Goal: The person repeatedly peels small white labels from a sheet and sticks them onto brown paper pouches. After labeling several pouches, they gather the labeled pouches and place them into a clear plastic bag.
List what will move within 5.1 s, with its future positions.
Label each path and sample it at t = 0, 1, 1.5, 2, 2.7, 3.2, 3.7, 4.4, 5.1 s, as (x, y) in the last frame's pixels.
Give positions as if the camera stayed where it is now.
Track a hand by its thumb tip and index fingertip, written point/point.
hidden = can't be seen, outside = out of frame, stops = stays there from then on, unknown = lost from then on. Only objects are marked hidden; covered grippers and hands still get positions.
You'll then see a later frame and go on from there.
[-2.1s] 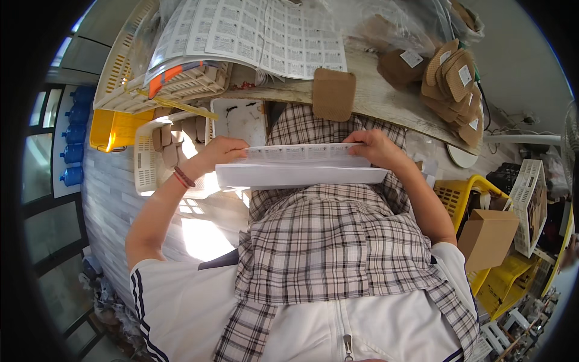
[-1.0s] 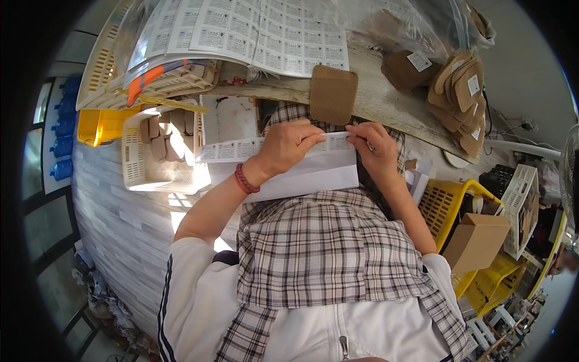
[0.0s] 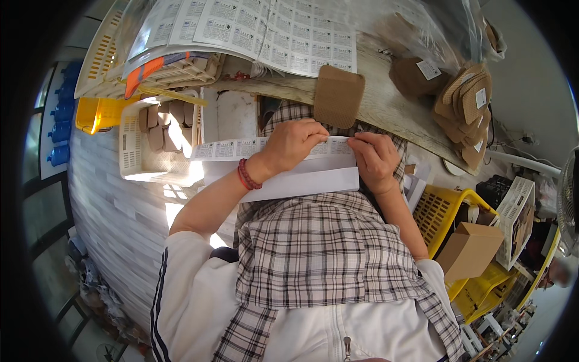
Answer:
white label sheet: (284, 170) (284, 171) (284, 170) (284, 166) (283, 159) (284, 157) (283, 158) (284, 156) (289, 151)
brown paper pouch: (338, 96) (338, 96) (338, 96) (338, 96) (338, 96) (338, 96) (338, 96) (341, 96) (476, 105)
small white label: (340, 146) (340, 148) (342, 151) (363, 97) (342, 95) (342, 95) (340, 96) (343, 95) (474, 107)
left hand: (323, 137)/(325, 135) (326, 138)/(325, 137) (325, 135)/(322, 136) (328, 138)/(326, 138) (326, 130)/(325, 128) (326, 127)/(324, 128) (325, 127)/(324, 127) (331, 126)/(328, 126) (330, 123)/(326, 120)
right hand: (355, 144)/(354, 141) (357, 149)/(353, 143) (352, 159)/(351, 153) (377, 94)/(378, 96) (354, 87)/(356, 85) (353, 89)/(355, 88) (351, 91)/(353, 85) (362, 94)/(366, 87) (497, 100)/(502, 96)

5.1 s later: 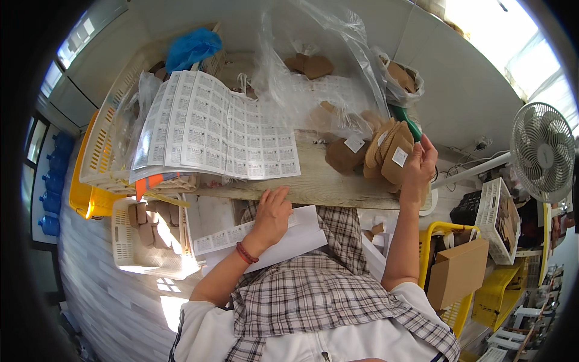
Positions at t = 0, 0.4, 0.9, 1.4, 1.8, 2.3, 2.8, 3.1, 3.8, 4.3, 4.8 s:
white label sheet: (262, 239) (262, 236) (255, 234) (255, 236) (259, 238) (259, 240) (257, 240) (258, 239) (261, 236) (262, 230) (269, 217)
small stack of brown pouches: (318, 67) (322, 68) (324, 75) (325, 51) (306, 117) (306, 165) stops
brown paper pouch: (296, 63) (296, 63) (296, 63) (296, 63) (296, 63) (296, 63) (305, 60) (305, 75) (307, 150) (304, 156) (300, 152)
left hand: (290, 211)/(287, 210) (293, 210)/(292, 207) (291, 219)/(290, 213) (289, 218)/(287, 217) (286, 213)/(287, 210) (287, 214)/(287, 213) (288, 218)/(289, 216) (288, 213)/(288, 211) (287, 207)/(286, 206) (290, 205)/(287, 204) (291, 190)/(286, 194)
right hand: (417, 141)/(422, 134) (327, 67)/(336, 64) (321, 67)/(335, 71) (322, 45)/(329, 47) (310, 103)/(301, 104) (300, 73)/(301, 68) (305, 71)/(308, 66) (317, 72)/(309, 65) (316, 162)/(315, 160) (316, 172)/(319, 175) (313, 170)/(316, 184)

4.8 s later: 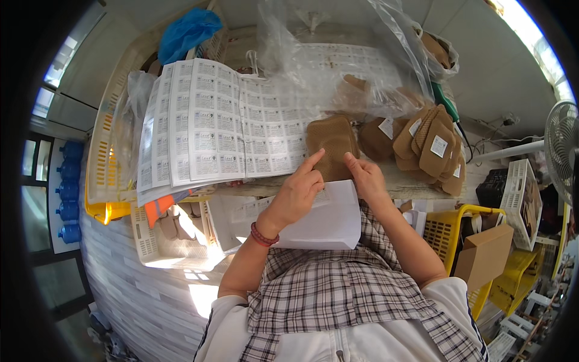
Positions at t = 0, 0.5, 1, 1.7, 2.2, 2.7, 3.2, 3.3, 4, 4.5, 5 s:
white label sheet: (299, 217) (295, 217) (287, 219) (289, 218) (290, 236) (290, 235) (290, 239) (291, 240) (287, 235) (302, 236) (305, 239)
brown paper pouch: (353, 92) (353, 92) (353, 92) (363, 88) (340, 133) (337, 142) (368, 116) (355, 124) (331, 154) stops
left hand: (321, 186)/(316, 190) (322, 184)/(317, 188) (323, 190)/(320, 191) (321, 190)/(318, 192) (317, 205)/(315, 206) (311, 204)/(310, 204) (313, 205)/(310, 206) (315, 207)/(311, 207) (316, 199)/(313, 199) (321, 210)/(320, 205) (323, 208)/(325, 203)
right hand: (343, 158)/(347, 171) (344, 134)/(345, 128) (353, 124)/(360, 117) (363, 70)/(369, 69) (343, 152)/(343, 146) (335, 164)/(338, 148) (385, 135)/(386, 132) (369, 140)/(372, 138) (334, 160)/(342, 140) (350, 205)/(350, 202) (347, 207)/(349, 203)

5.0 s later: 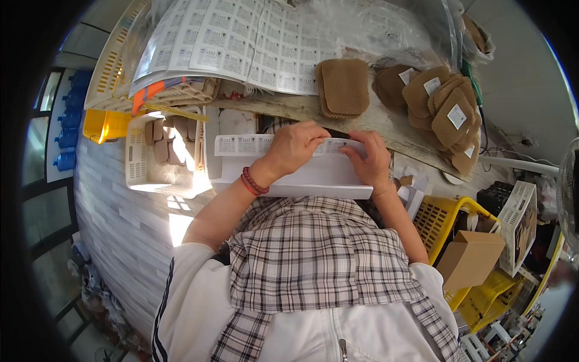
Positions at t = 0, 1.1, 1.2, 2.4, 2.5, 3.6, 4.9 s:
small white label: (337, 145) (340, 147) (340, 147) (343, 157) (343, 156) (338, 161) (354, 85)
left hand: (322, 139)/(325, 135) (329, 137)/(325, 138) (329, 138)/(325, 138) (339, 147)/(335, 148) (338, 146)/(334, 146) (323, 145)/(320, 144) unknown
right hand: (348, 146)/(351, 141) (358, 149)/(356, 143) (359, 149)/(356, 144) (353, 155)/(354, 147) (353, 155)/(354, 149) (352, 164)/(354, 164) (362, 76)/(361, 77)

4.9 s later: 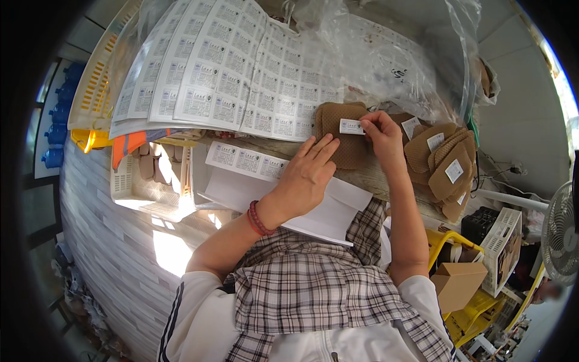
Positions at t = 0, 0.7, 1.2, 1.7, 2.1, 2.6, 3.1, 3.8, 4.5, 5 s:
white label sheet: hidden (289, 190) (287, 188) (286, 190) (296, 202) (301, 215) (305, 214) (303, 202) stops
brown paper pouch: (345, 135) (345, 135) (345, 135) (347, 138) (456, 162) stops
small white label: (352, 127) (347, 126) (344, 129) (354, 127) (458, 155) stops
small white label: hidden hidden hidden hidden hidden (335, 196) (335, 191) (348, 130) (343, 130) (341, 133)
right hand: (362, 121)/(361, 122) (357, 122)/(359, 121) (359, 125)/(367, 113) (376, 126)/(382, 125) (473, 159)/(488, 157) (352, 195)/(353, 192) (348, 198)/(347, 198) (360, 126)/(360, 127) (353, 125)/(355, 124) (352, 129)/(354, 123)

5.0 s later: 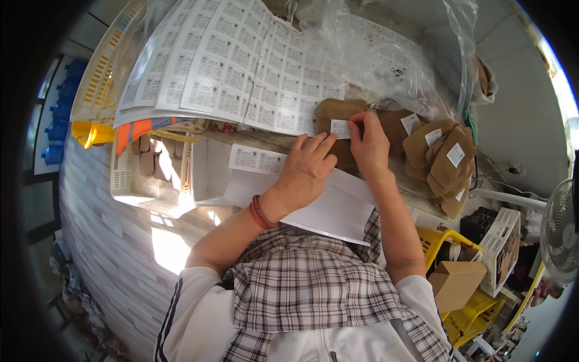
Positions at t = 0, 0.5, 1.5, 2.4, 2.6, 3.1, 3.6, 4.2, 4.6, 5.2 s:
white label sheet: (301, 193) (299, 189) (310, 202) (313, 210) (314, 209) (319, 203) (320, 199) stops
brown paper pouch: (340, 131) (340, 131) (458, 145) (450, 150) stops
small white label: (342, 129) (340, 129) (464, 142) (455, 148) stops
small white label: hidden hidden hidden (325, 188) (327, 187) (364, 141) (354, 126) stops
left hand: (329, 167)/(325, 165) (328, 165)/(323, 165) (330, 176)/(324, 174) (314, 179)/(316, 175) (314, 180)/(315, 174) (324, 172)/(321, 172) (331, 167)/(330, 168) (332, 166)/(330, 167) (332, 167)/(330, 168) (332, 166)/(333, 164)
right hand: (353, 125)/(355, 119) (357, 122)/(358, 120) (472, 149)/(477, 144) (342, 191)/(339, 189) (339, 192)/(337, 190) (375, 138)/(375, 140) (364, 121)/(365, 122) (363, 122)/(364, 122) (363, 122)/(365, 120) (364, 124)/(367, 115)

